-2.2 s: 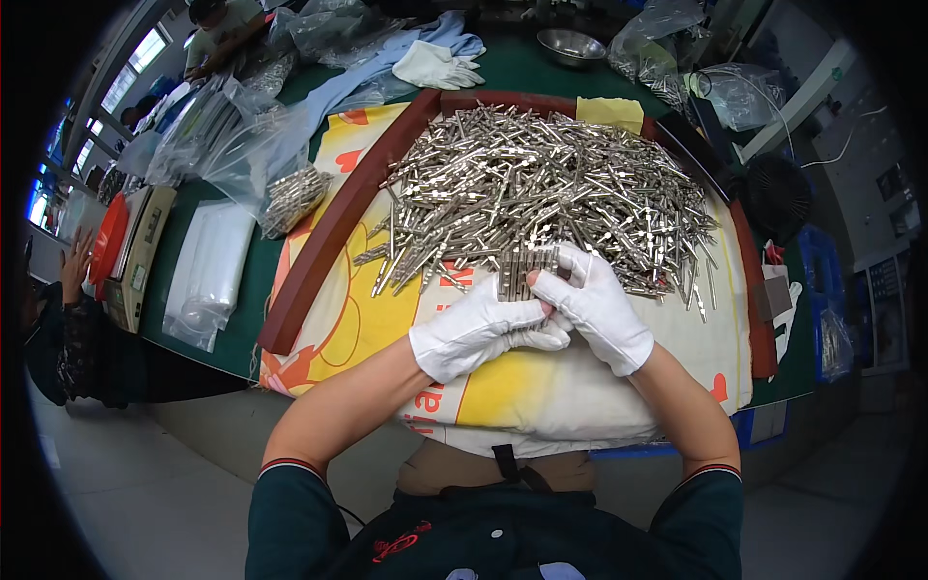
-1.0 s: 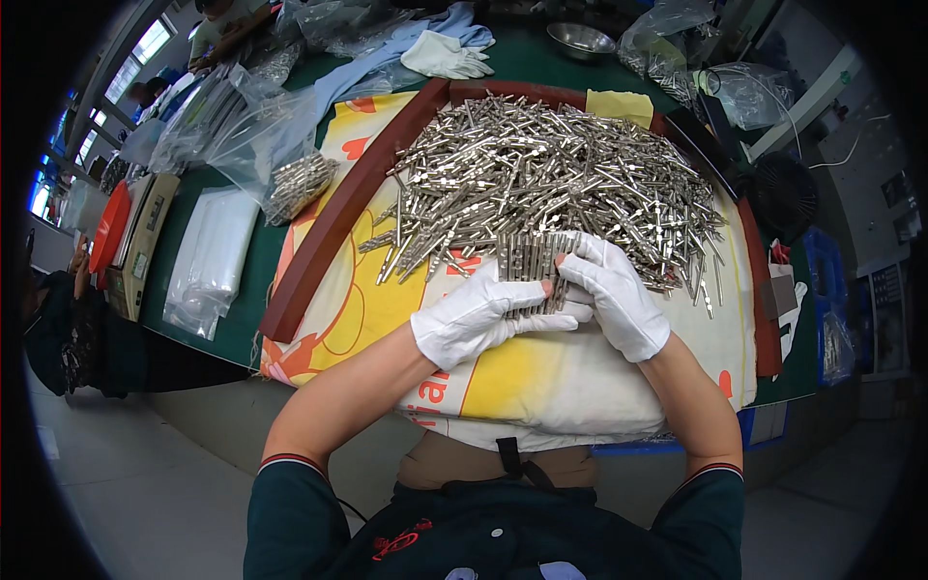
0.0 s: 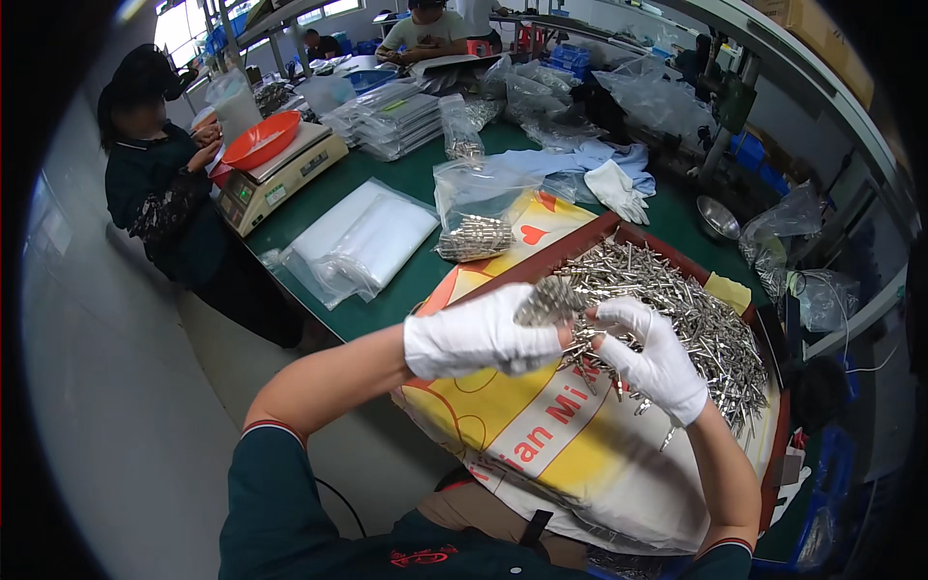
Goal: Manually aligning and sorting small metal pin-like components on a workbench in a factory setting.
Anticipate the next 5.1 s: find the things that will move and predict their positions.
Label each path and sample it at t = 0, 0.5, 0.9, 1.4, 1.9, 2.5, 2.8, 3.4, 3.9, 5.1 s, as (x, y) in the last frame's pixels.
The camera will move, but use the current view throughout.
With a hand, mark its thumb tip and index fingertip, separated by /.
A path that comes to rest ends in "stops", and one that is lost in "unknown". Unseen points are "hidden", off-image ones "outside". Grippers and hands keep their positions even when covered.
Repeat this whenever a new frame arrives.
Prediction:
bundle of metal pins: (548, 303) (515, 122) (496, 169) hidden hidden hidden hidden hidden hidden hidden
left hand: (577, 340)/(564, 333) (534, 139)/(518, 149) (492, 198)/(492, 192) (450, 218)/(457, 213) (424, 198)/(428, 196) (437, 167)/(442, 168) (431, 177)/(443, 175) (511, 372)/(514, 360) (560, 358)/(545, 338) (594, 453)/(579, 438)
right hand: (588, 343)/(586, 318) (539, 196)/(518, 177) (523, 186)/(518, 183) (513, 179)/(503, 174) (527, 188)/(519, 186) (540, 165)/(532, 164) (528, 170)/(521, 165) (640, 404)/(638, 399) (577, 368)/(600, 361) (619, 451)/(618, 466)

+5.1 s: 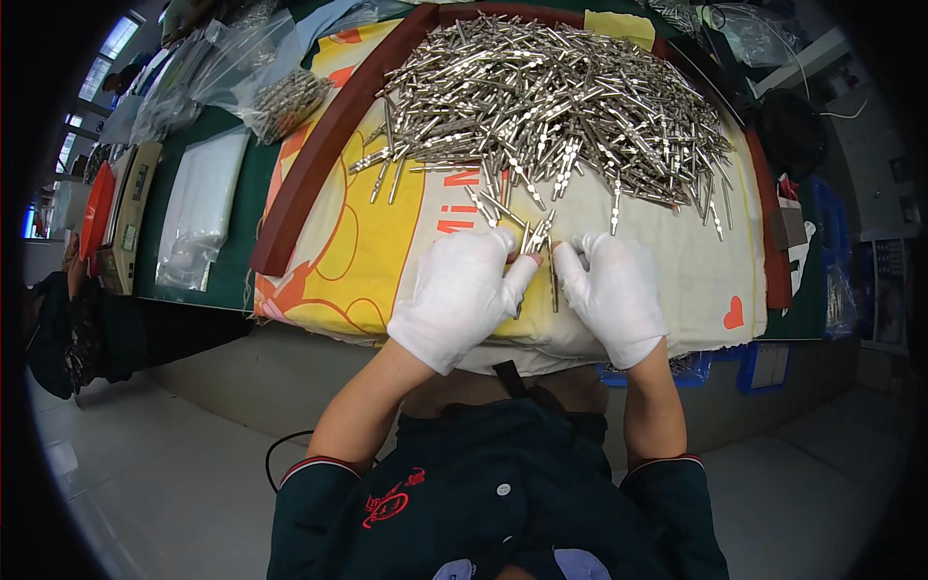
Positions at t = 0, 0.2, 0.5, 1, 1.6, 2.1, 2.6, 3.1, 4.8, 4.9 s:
row of aligned metal pins: (534, 246) (535, 261) (540, 262) (540, 262) (538, 276) (554, 278) (556, 268) (553, 268) (567, 274) (568, 275)
left hand: (524, 266)/(498, 256) (521, 291)/(503, 262) (482, 233)/(502, 212) (499, 258)/(491, 246) (523, 340)/(531, 220) (561, 335)/(573, 232) (552, 315)/(575, 250) (552, 310)/(571, 246) (576, 316)/(581, 229) (581, 320)/(584, 220)
right hand: (555, 251)/(568, 269) (556, 274)/(556, 277) (597, 223)/(601, 220) (572, 276)/(572, 264) (538, 288)/(538, 236) (598, 195)/(610, 203) (624, 185)/(642, 164) (626, 210)/(627, 204) (627, 309)/(634, 311) (637, 302)/(644, 308)

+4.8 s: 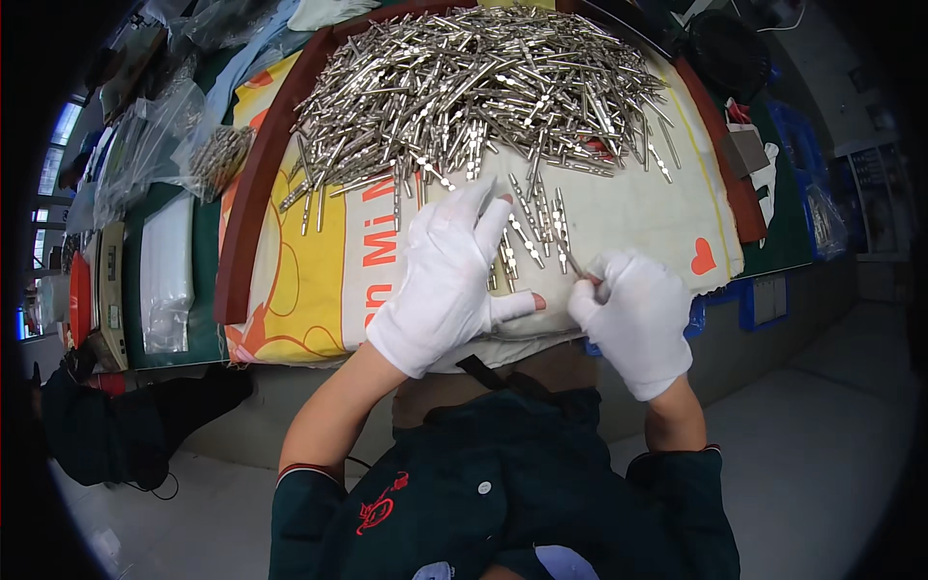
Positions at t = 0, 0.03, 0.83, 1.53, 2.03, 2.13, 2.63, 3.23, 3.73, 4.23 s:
row of aligned metal pins: (502, 255) (503, 255) (534, 237) (532, 248) (537, 245) (537, 245) (536, 255) (513, 250) (512, 253) (527, 249)
left hand: (525, 294)/(506, 205) (532, 298)/(507, 196) (544, 281)/(536, 191) (544, 289)/(541, 206) (563, 295)/(561, 192) (559, 297)/(554, 201) (553, 298)/(565, 217) (533, 323)/(521, 210) (553, 293)/(536, 200) (556, 299)/(552, 202)
right hand: (580, 276)/(588, 277) (589, 266)/(599, 272) (602, 207)/(613, 222) (528, 154)/(553, 167) (583, 248)/(594, 259) (574, 263)/(588, 247) (582, 213)/(585, 191) (586, 246)/(596, 253) (576, 251)/(591, 259) (581, 245)/(584, 239)

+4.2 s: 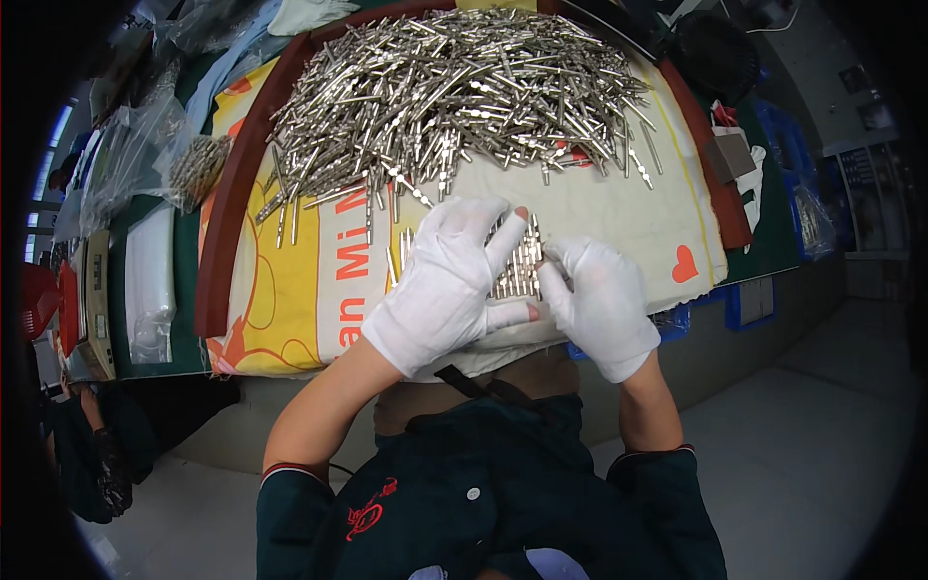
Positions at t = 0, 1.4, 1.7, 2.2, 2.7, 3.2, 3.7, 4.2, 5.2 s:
row of aligned metal pins: (493, 264) (433, 268) (433, 268) (433, 268) (452, 265) (455, 265) (460, 261) (470, 263) (471, 265)
left hand: (526, 311)/(519, 214) (499, 233)/(499, 200) (558, 197)/(518, 190) (555, 231)/(522, 222) (516, 263)/(498, 255) (518, 307)/(537, 252) (536, 299)/(538, 206) (541, 302)/(535, 208) (478, 323)/(466, 220)
right hand: (551, 256)/(554, 249) (561, 252)/(565, 236) (580, 255)/(589, 249) (565, 240)/(581, 233) (547, 187)/(541, 175) (517, 183)/(525, 179) (578, 209)/(582, 210) (574, 245)/(583, 244) (501, 321)/(512, 220)

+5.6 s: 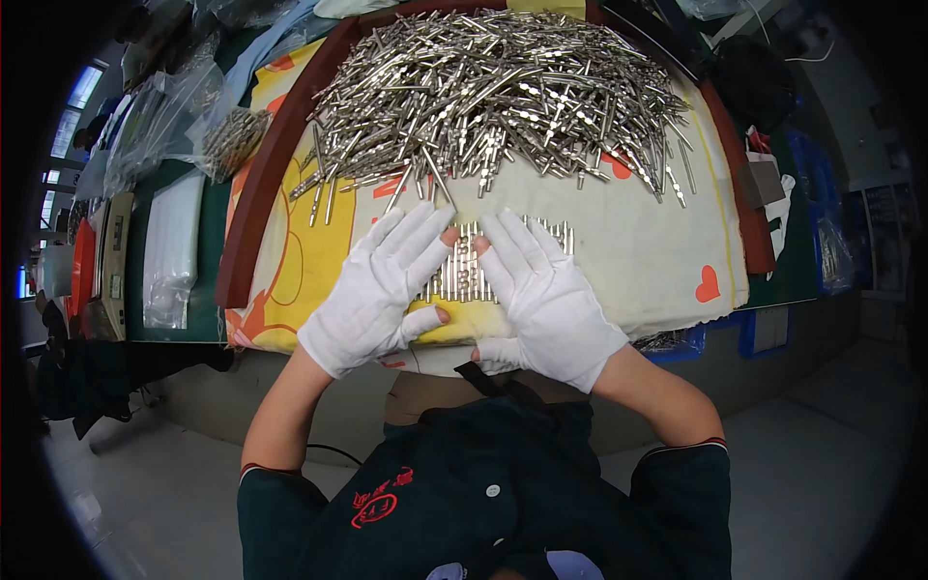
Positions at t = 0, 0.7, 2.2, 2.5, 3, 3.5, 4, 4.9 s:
row of aligned metal pins: (471, 261) (484, 262) (477, 265) (480, 267) (480, 265) (477, 268) (480, 265) (500, 260)
left hand: (442, 316)/(448, 230) (435, 318)/(432, 232) (578, 305)/(586, 216) (572, 295)/(590, 201) (569, 315)/(584, 204) (563, 365)/(588, 251) (594, 314)/(582, 212) (460, 276)/(428, 208)
right hand: (468, 354)/(481, 240) (614, 165)/(648, 167) (612, 258)/(614, 250) (601, 282)/(590, 224) (593, 293)/(589, 211) (612, 299)/(617, 251) (602, 300)/(614, 249) (596, 162)/(596, 167)

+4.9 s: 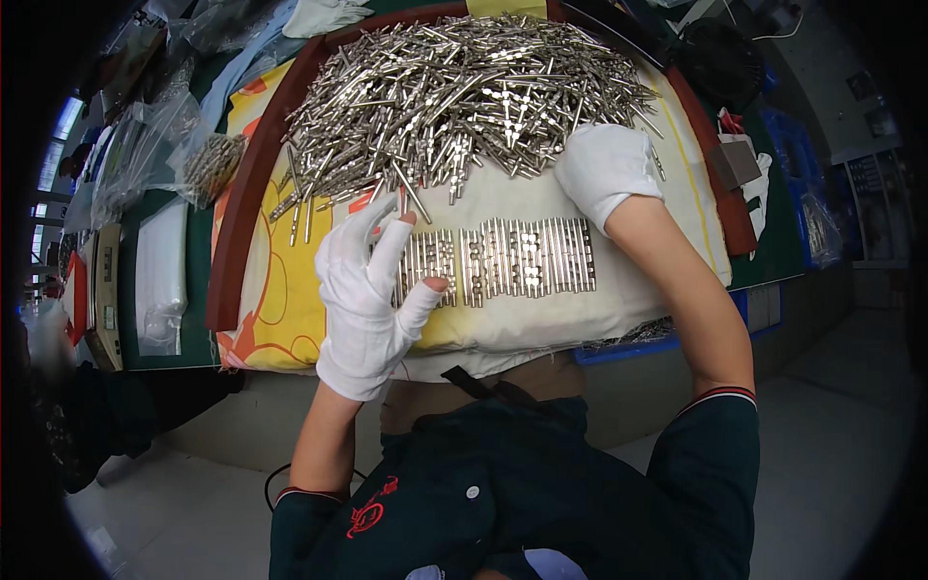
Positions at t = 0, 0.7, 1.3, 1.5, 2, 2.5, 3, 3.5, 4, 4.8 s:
left hand: (441, 280)/(406, 217) (370, 296)/(332, 249) (349, 290)/(323, 255) (350, 291)/(324, 256) (353, 292)/(329, 255) (350, 291)/(332, 254) (354, 292)/(333, 256) (367, 292)/(346, 254) (429, 198)/(400, 203) (317, 299)/(313, 312)
right hand: (573, 159)/(573, 164) (606, 248)/(626, 253) (617, 247)/(631, 250) (627, 201)/(638, 206) (639, 226)/(648, 230) (601, 303)/(596, 199) (595, 297)/(588, 219) (568, 310)/(574, 210) (556, 299)/(560, 198) (473, 172)/(478, 168)

